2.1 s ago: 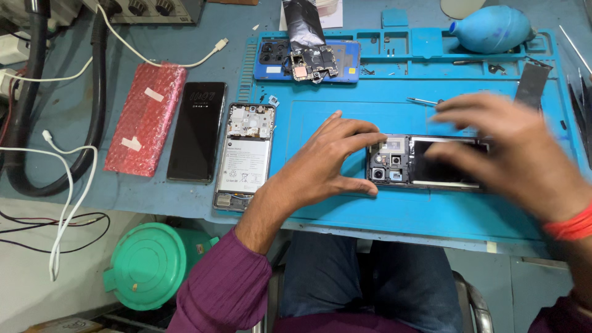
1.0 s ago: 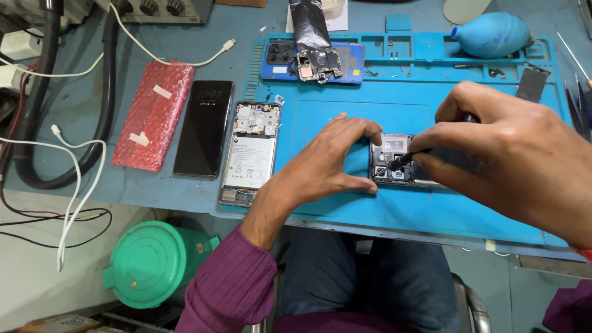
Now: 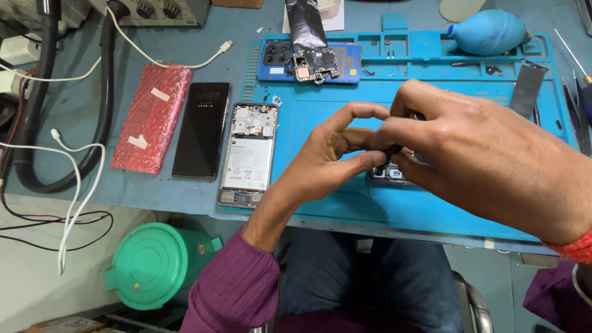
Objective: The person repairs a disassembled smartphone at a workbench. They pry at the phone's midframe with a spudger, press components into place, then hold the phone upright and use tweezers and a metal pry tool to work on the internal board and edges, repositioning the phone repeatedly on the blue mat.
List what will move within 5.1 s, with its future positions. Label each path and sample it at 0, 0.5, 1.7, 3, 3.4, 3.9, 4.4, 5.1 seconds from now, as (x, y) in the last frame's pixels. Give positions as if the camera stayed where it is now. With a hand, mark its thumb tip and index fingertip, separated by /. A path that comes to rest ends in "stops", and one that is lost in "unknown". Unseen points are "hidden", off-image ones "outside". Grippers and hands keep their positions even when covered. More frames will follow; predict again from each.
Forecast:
dark opened phone with camera lenses: (398, 172) hidden (387, 180) (393, 178) (390, 174) (397, 168) (401, 167) (432, 168)
black precision screwdriver: (394, 149) hidden hidden (380, 158) (385, 154) hidden hidden (400, 138)
left hand: (381, 159)/(388, 116) (390, 178)/(379, 118) (386, 165)/(380, 106) (372, 176)/(379, 120) (373, 172)/(380, 120) (388, 167)/(387, 118) (383, 173)/(381, 112) (370, 190)/(371, 160)
right hand: (390, 171)/(375, 139) (382, 175)/(357, 135) (373, 155)/(355, 126) (377, 174)/(353, 142) (386, 173)/(357, 139) (375, 159)/(367, 130) (381, 158)/(373, 129) (397, 162)/(388, 126)

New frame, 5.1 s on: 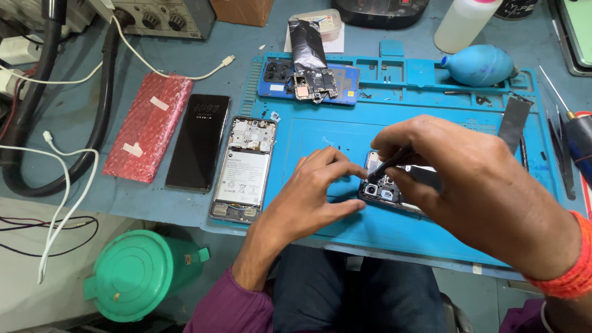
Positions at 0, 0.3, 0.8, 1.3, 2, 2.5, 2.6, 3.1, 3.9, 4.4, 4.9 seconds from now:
dark opened phone with camera lenses: (414, 188) (414, 188) (414, 188) (414, 188) (414, 188) (414, 188) (414, 188) (414, 188) (425, 189) (422, 195) (419, 205)
black precision screwdriver: (393, 160) (412, 147) (497, 153) (497, 157) (509, 163) (518, 164) (526, 161) (559, 151) (540, 161) (539, 168) (539, 168)
bunch of tiny black screws: (331, 145) (331, 145) (338, 149) (335, 139) (332, 125) stops
left hand: (362, 208)/(364, 178) (350, 182)/(348, 176) (325, 143)/(331, 127) (351, 185)/(340, 140) (357, 199)/(354, 151) (348, 169)/(338, 118) (349, 193)/(339, 143) (354, 170)/(348, 126) (381, 218)/(390, 148) (376, 220)/(381, 166) (308, 189)/(292, 141)
right hand: (390, 183)/(382, 148) (415, 163)/(418, 125) (507, 153)/(537, 136) (514, 158)/(538, 148) (542, 168)/(536, 172) (543, 166)/(544, 166) (551, 167)/(547, 168) (572, 182)/(564, 184) (538, 185)/(534, 177) (534, 186)/(534, 177) (561, 175)/(570, 166)

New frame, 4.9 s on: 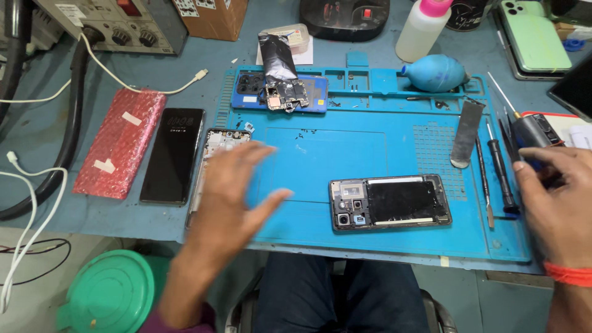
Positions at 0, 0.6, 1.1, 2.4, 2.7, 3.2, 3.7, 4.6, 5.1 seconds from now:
opened phone with white battery: (218, 171) (224, 179) (226, 183) (343, 155) (344, 159) (343, 158) (345, 154) (344, 136) (345, 140)
black tweezers: (511, 145) (515, 154) (544, 124) outside outside outside outside outside outside
left hand: (288, 196)/(269, 150) (251, 190)/(213, 147) (253, 194)/(209, 137) (356, 147)/(354, 112) (356, 151)/(353, 116) (355, 151)/(352, 115) (353, 146)/(349, 113) (347, 134)/(347, 103) (350, 136)/(351, 105)
right hand: (519, 169)/(526, 161) (507, 153)/(522, 159) (504, 167)/(510, 163) outside outside outside outside outside outside

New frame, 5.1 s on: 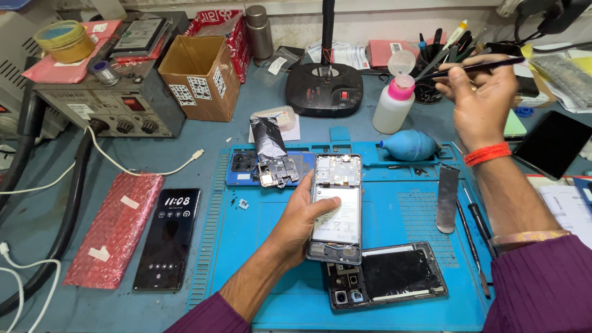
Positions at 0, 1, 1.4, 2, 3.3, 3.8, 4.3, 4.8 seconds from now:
black tweezers: (470, 68) (461, 60) (464, 59) (456, 75) (406, 127) (408, 127) (421, 115) (472, 77)
right hand: (446, 49)/(465, 37) (430, 40)/(448, 21) (434, 38)/(458, 16) (438, 60)/(452, 49) (395, 137)/(404, 124) (395, 137)/(406, 125) (407, 124)/(417, 111) (450, 64)/(479, 52)

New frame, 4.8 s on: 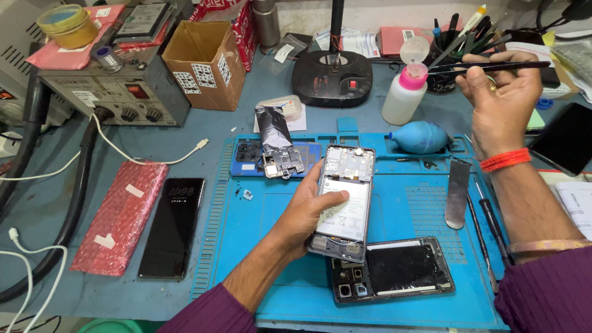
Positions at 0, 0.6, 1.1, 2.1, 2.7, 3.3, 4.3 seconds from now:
opened phone with white battery: (341, 203) (342, 203) (347, 202) (345, 202) (346, 202) (343, 204) (324, 193)
black tweezers: (488, 67) (472, 73) (424, 127) (425, 127) (426, 127) (429, 130) (368, 160)
left hand: (348, 195)/(344, 160) (348, 194)/(344, 159) (350, 193)/(344, 159) (350, 193)/(343, 158) (350, 193)/(341, 158) (348, 195)/(343, 158) (329, 183)/(327, 156)
right hand: (466, 53)/(497, 39) (443, 66)/(466, 56) (409, 135)/(422, 121) (409, 136)/(421, 120) (409, 137)/(423, 120) (412, 140)/(417, 126) (370, 176)/(365, 165)

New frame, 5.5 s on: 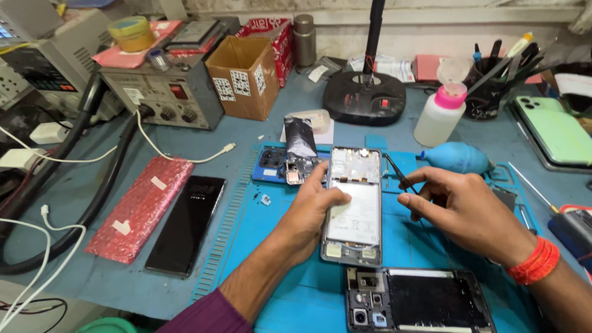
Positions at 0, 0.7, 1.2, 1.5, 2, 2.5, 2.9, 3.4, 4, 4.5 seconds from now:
opened phone with white battery: (353, 206) (355, 194) (282, 272) (300, 260) (341, 235) (355, 260) (349, 253) (376, 232) (367, 239) (368, 242)
black tweezers: (402, 179) (420, 174) (410, 180) (421, 174) (492, 182) (471, 211) (469, 201) (486, 192) (489, 187) (495, 202)
left hand: (347, 198)/(350, 166) (351, 191)/(346, 149) (282, 254)/(283, 208) (300, 244)/(314, 204) (333, 181)/(377, 169) (334, 185)/(388, 192) (331, 174)/(382, 179) (352, 154)/(408, 158) (346, 161)/(399, 166) (348, 165)/(400, 170)
right hand: (400, 201)/(404, 187) (415, 184)/(419, 177) (406, 192)/(411, 185) (416, 182)/(412, 170) (493, 173)/(478, 171) (473, 216)/(467, 201) (455, 203)/(458, 190) (450, 186)/(451, 174) (463, 189)/(452, 177) (457, 199)/(444, 185)

